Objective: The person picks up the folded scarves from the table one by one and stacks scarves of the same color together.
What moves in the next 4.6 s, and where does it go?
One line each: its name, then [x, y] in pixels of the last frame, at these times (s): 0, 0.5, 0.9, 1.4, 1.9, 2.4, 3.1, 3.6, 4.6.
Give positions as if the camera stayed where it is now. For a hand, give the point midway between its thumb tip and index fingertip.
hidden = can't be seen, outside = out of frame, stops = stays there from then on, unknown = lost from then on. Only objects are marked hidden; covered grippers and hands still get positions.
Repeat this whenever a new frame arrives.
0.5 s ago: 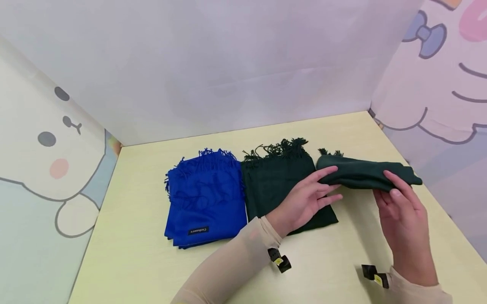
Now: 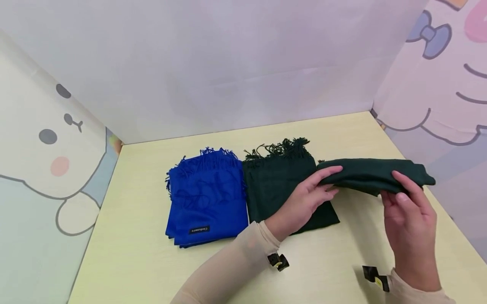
folded dark green scarf: [370, 175] [359, 170] [344, 160] [309, 146] [290, 138] [287, 145] [289, 160] [288, 175] [286, 185]
left hand: [341, 182] [327, 178] [312, 167] [282, 154] [261, 145] [261, 152] [271, 176] [277, 203] [277, 223]
right hand: [404, 186] [391, 183] [372, 171] [335, 152] [314, 142] [311, 147] [318, 164] [322, 182] [320, 208]

